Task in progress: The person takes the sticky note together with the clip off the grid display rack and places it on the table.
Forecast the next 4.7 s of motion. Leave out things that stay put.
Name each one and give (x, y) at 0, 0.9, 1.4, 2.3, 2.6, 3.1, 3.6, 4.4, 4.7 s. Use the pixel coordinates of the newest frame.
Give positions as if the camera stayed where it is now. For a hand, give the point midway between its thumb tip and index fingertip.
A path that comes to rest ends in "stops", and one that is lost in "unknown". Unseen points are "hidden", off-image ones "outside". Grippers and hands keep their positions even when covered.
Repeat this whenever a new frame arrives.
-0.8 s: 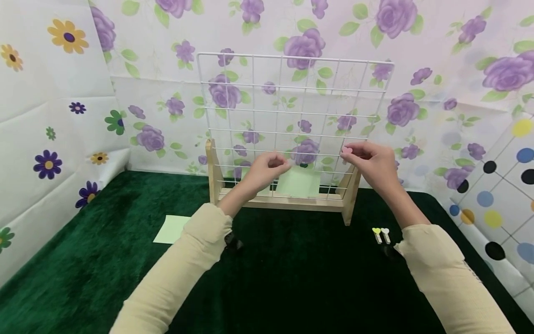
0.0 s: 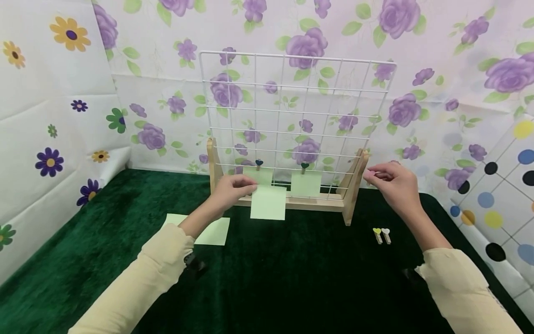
light green sticky note: (269, 202) (252, 221) (247, 225) (245, 232) stops
pink heart wooden clip: (369, 176) (385, 211) (393, 224) (394, 232) stops
left hand: (254, 185) (239, 203) (235, 209) (232, 216) (232, 218) (232, 216) (233, 215) (235, 208) (236, 204)
right hand: (361, 171) (376, 203) (383, 216) (384, 225) (384, 228) (384, 228) (385, 226) (389, 214) (385, 208)

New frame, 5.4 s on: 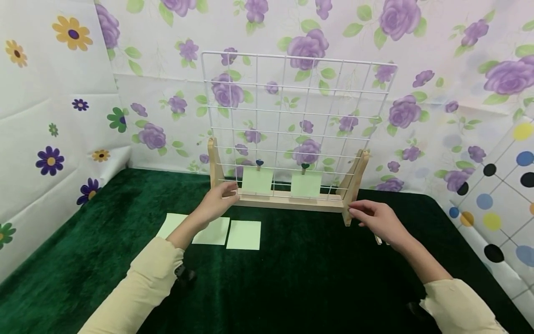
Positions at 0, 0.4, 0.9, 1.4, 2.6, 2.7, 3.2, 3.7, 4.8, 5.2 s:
left hand: (236, 188) (239, 182) (241, 180) (242, 175) stops
right hand: (344, 206) (320, 193) (294, 177) (272, 164) (256, 158) stops

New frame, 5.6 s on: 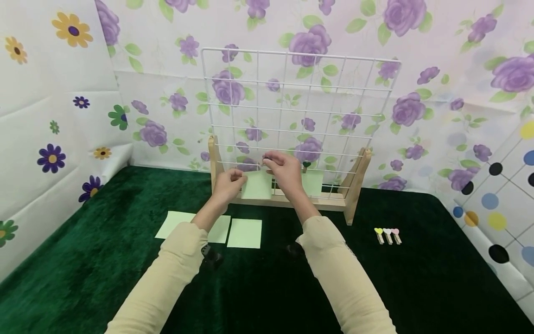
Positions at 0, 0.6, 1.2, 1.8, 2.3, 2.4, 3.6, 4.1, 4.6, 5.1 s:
light green sticky note: (257, 185) (266, 195) (261, 202) (267, 216) (268, 223) (268, 226) (278, 229) stops
blue heart wooden clip: (264, 163) (275, 167) (289, 185) (306, 203) (327, 212) (332, 212) (382, 221) (400, 224) (403, 226) (404, 231)
left hand: (244, 176) (254, 182) (248, 190) (253, 201) (255, 205) (256, 206) (262, 213) stops
right hand: (260, 157) (270, 163) (284, 180) (300, 198) (320, 206) (325, 206) (374, 212) (390, 216) (394, 217) (394, 223)

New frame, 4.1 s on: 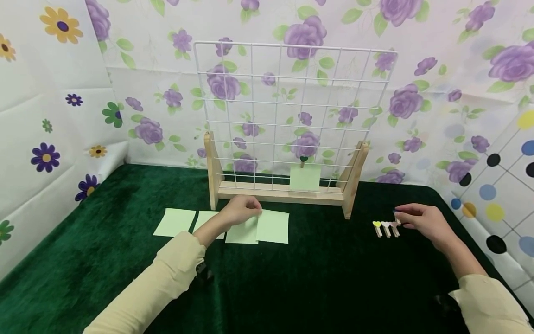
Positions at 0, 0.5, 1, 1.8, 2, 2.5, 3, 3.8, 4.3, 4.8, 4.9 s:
blue heart wooden clip: (397, 218) (400, 219) (401, 224) (400, 229) stops
left hand: (259, 210) (262, 211) (261, 211) (258, 212) (259, 210) (256, 206) (256, 200) (267, 189) (278, 185) (282, 180) (283, 180)
right hand: (388, 209) (392, 211) (392, 216) (390, 221) (390, 221) (392, 219) (391, 211) (364, 201) (337, 192) (317, 171) (314, 169)

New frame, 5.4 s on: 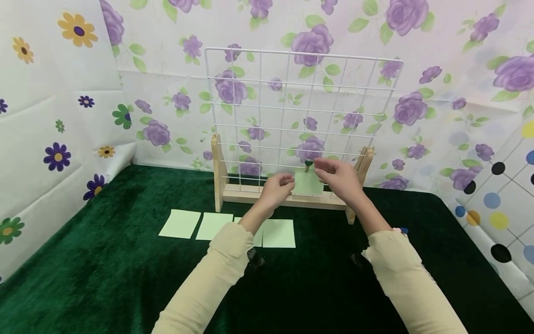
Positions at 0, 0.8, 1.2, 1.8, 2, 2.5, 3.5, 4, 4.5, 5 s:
light green sticky note: (309, 182) (309, 182) (310, 182) (310, 183) (309, 182) (309, 183) (306, 187) (305, 194) (301, 211) (311, 218)
green heart wooden clip: (308, 165) (307, 165) (307, 165) (306, 165) (307, 165) (307, 166) (310, 162) (317, 175) (332, 200) (350, 213)
left hand: (290, 179) (291, 175) (294, 175) (296, 176) (296, 175) (295, 176) (291, 181) (289, 187) (290, 196) (294, 205)
right hand: (310, 165) (302, 161) (301, 162) (301, 163) (302, 164) (302, 163) (304, 158) (312, 171) (326, 196) (344, 208)

